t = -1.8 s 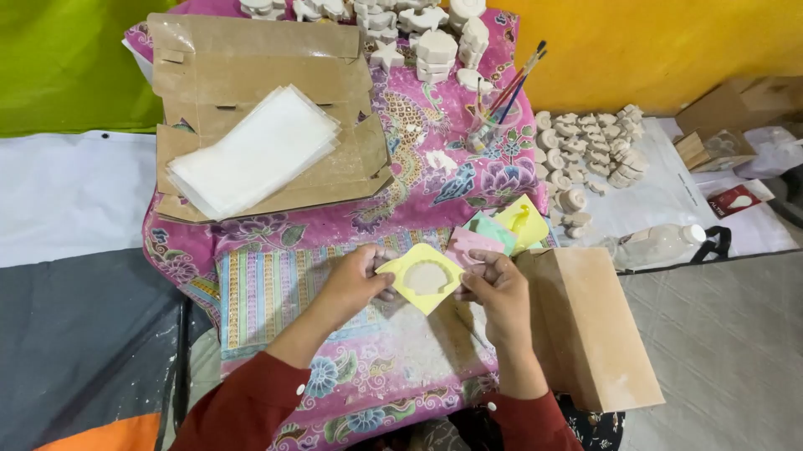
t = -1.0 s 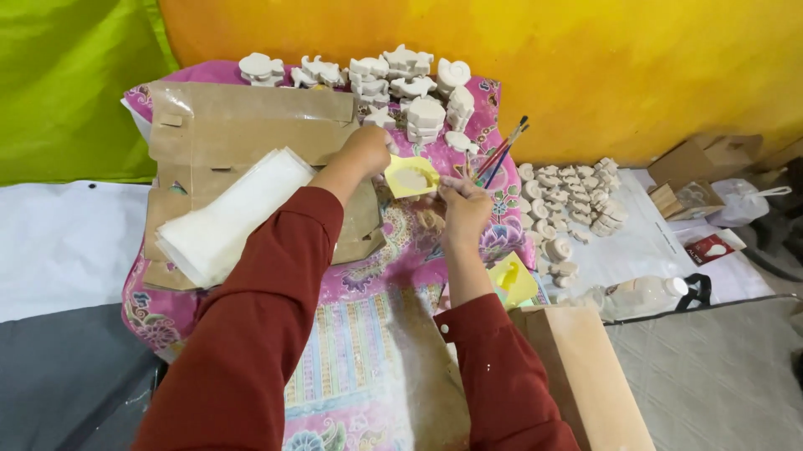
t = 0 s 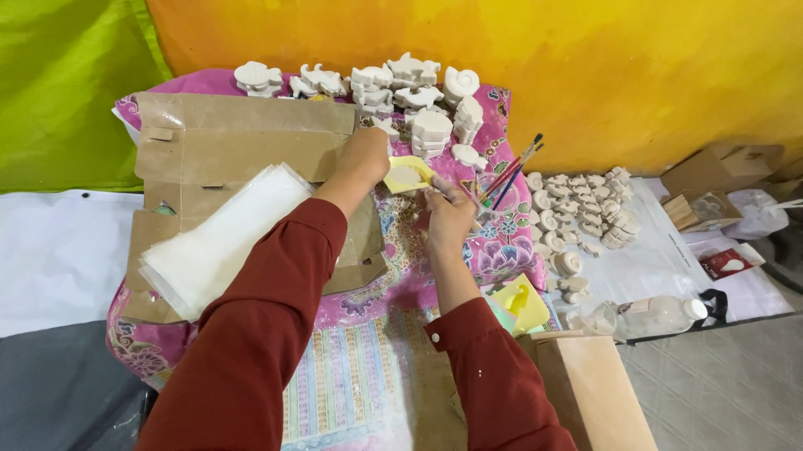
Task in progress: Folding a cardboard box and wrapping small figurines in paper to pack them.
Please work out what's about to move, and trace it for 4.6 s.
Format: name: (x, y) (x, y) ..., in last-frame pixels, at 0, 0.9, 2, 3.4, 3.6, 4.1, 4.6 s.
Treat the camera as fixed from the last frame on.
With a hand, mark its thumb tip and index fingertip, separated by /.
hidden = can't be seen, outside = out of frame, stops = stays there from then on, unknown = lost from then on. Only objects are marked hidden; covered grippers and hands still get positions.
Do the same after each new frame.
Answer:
yellow silicone mold with round plaster cast: (408, 174) (408, 179) (407, 175) (397, 186) stops
brown foldable cardboard box: (248, 189) (248, 189) (248, 189) (248, 189) (248, 189) (258, 188) (269, 185)
left hand: (378, 159)/(381, 161) (376, 156)/(378, 168) (375, 174)/(376, 174) (308, 210)/(287, 226) (250, 254)/(230, 232) (265, 264)/(260, 234) (262, 244)/(218, 200)
right hand: (423, 192)/(431, 176) (428, 201)/(434, 188) (422, 195)/(432, 176) (441, 261)/(436, 301) (411, 269)/(421, 286) (377, 243)/(386, 230) (374, 181)/(378, 175)

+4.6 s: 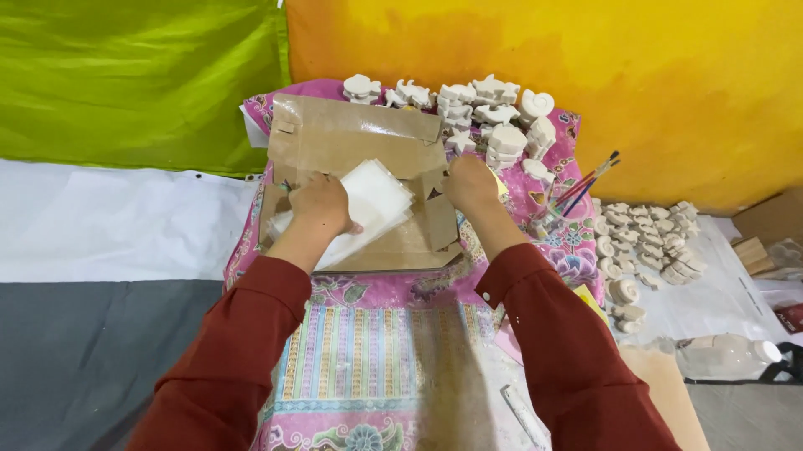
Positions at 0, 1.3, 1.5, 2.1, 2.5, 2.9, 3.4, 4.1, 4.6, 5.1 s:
stack of white translucent wrapping sheets: (351, 213) (333, 187) (309, 165) (213, 200) (325, 211) (340, 218) stops
brown foldable cardboard box: (361, 179) (370, 181) (374, 178) (412, 124) (529, 69) (536, 137) (397, 345) (390, 370) (389, 374) (380, 371)
left hand: (355, 226)/(325, 185) (340, 180)/(317, 161) (312, 162)/(295, 149) (216, 195)/(206, 178) (320, 199)/(308, 194) (319, 147)/(337, 152) (290, 296)/(299, 264) (314, 314)/(280, 286) (462, 400)/(449, 380) (457, 383)/(445, 374)
right hand: (451, 185)/(454, 181) (436, 167)/(443, 165) (437, 157)/(446, 155) (527, 70)/(533, 47) outside/(781, 31) (751, 103)/(796, 79) (534, 339)/(535, 326) (483, 352)/(506, 315) (483, 385)/(485, 359) outside/(476, 392)

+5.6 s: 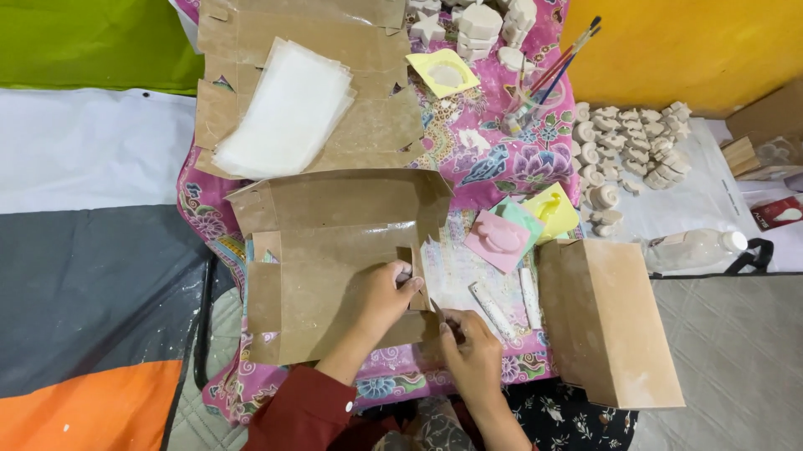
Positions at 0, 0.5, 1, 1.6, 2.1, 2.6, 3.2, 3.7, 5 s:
brown foldable cardboard box: (341, 263) (338, 263) (336, 261) (336, 261) (336, 261) (335, 260) (331, 260) (335, 259) (335, 281)
left hand: (421, 281)/(414, 273) (417, 288)/(416, 278) (419, 286)/(418, 281) (419, 288)/(418, 284) (420, 290)/(421, 276) (422, 299)/(419, 284) (431, 321)/(420, 286) (432, 310)/(429, 279) (426, 315)/(420, 296)
right hand: (448, 327)/(444, 314) (429, 312)/(428, 303) (431, 316)/(432, 307) (426, 309)/(429, 305) (430, 315)/(431, 302) (430, 302)/(428, 298) (424, 289)/(424, 296) (430, 228)/(425, 219) (426, 267)/(422, 267)

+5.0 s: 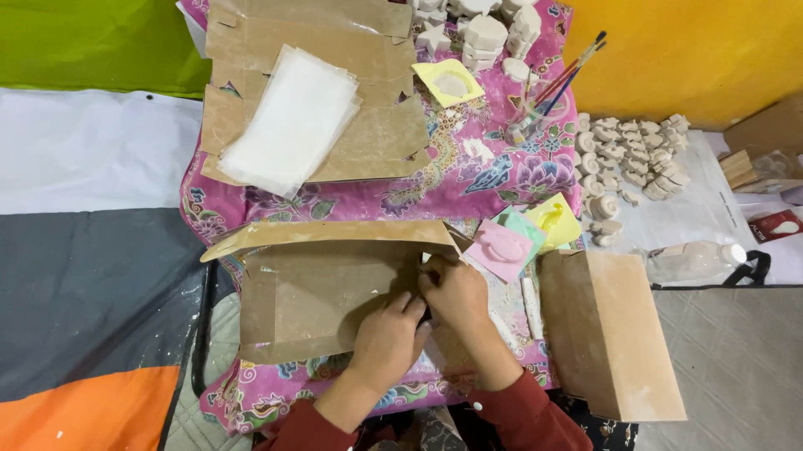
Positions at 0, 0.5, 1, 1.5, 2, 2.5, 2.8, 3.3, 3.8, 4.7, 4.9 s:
brown foldable cardboard box: (336, 288) (334, 272) (374, 266) (405, 271) (410, 272) (411, 260) (411, 261) (402, 251) (409, 257) (423, 261) (423, 261)
left hand: (428, 325)/(422, 305) (246, 310)/(223, 290) (299, 315)/(284, 284) (335, 335)/(337, 333) (362, 311)/(371, 317) (367, 317)/(371, 322) (356, 302)/(370, 295) (347, 286)/(337, 277) (339, 294)/(338, 288) (345, 283)/(341, 280) (346, 283)/(341, 278)
right hand: (428, 276)/(424, 276) (406, 291)/(406, 281) (332, 350)/(315, 343) (383, 361)/(372, 358) (389, 341)/(397, 343) (378, 324)/(382, 336) (370, 336)/(384, 333) (367, 319)/(366, 312) (377, 315)/(377, 304) (372, 301)/(373, 298) (372, 294)/(373, 298)

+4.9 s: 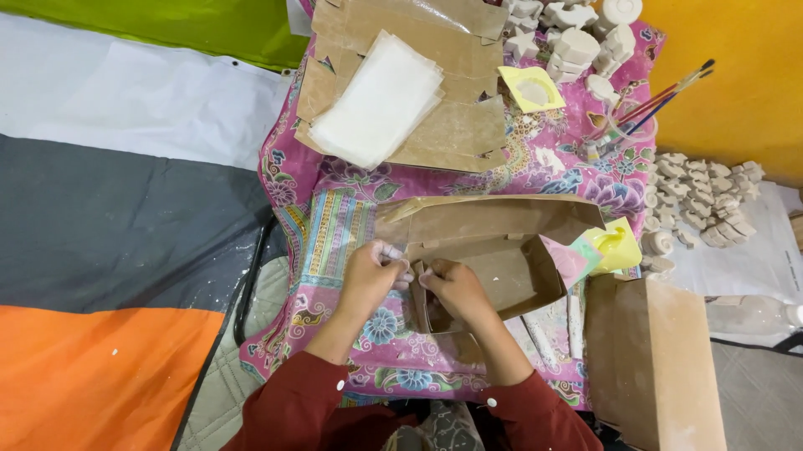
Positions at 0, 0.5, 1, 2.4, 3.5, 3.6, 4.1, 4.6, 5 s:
brown foldable cardboard box: (482, 257) (485, 256) (491, 263) (491, 288) (407, 239) (409, 238) (411, 234) (406, 231) (403, 240)
left hand: (406, 263)/(400, 258) (410, 264)/(407, 259) (418, 274)/(411, 266) (407, 296)/(405, 292) (344, 234)/(325, 226) (393, 242)/(375, 236) (502, 266)/(490, 262) (491, 264)/(476, 264) (501, 274)/(477, 282)
right hand: (425, 280)/(423, 284) (419, 274)/(419, 279) (408, 257)/(414, 255) (555, 291)/(566, 297) (521, 259)/(534, 233) (515, 253)/(524, 229) (502, 269)/(513, 251) (509, 262)/(506, 262) (511, 261)/(501, 270)

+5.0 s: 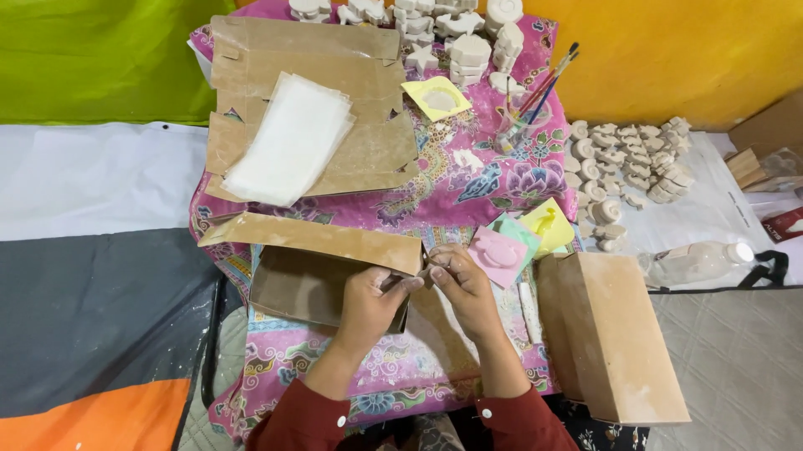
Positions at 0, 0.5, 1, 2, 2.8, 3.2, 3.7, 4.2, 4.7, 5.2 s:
brown foldable cardboard box: (326, 268) (326, 267) (326, 266) (331, 265) (312, 264) (363, 251) (378, 248) (381, 251) (386, 249) (389, 252)
left hand: (428, 280)/(407, 293) (433, 278)/(409, 297) (433, 280)/(418, 286) (422, 293)/(402, 301) (227, 223)/(198, 196) (292, 273)/(293, 262) (307, 281)/(310, 267) (305, 274)/(310, 272) (319, 274)/(310, 276) (322, 276)/(316, 275)
right hand: (434, 265)/(428, 276) (435, 261)/(428, 269) (429, 266)/(428, 274) (419, 292)/(427, 287) (342, 235)/(321, 207) (386, 211)/(370, 207) (337, 294)/(353, 271) (341, 278)/(347, 274) (332, 281)/(343, 281) (330, 283)/(342, 284)

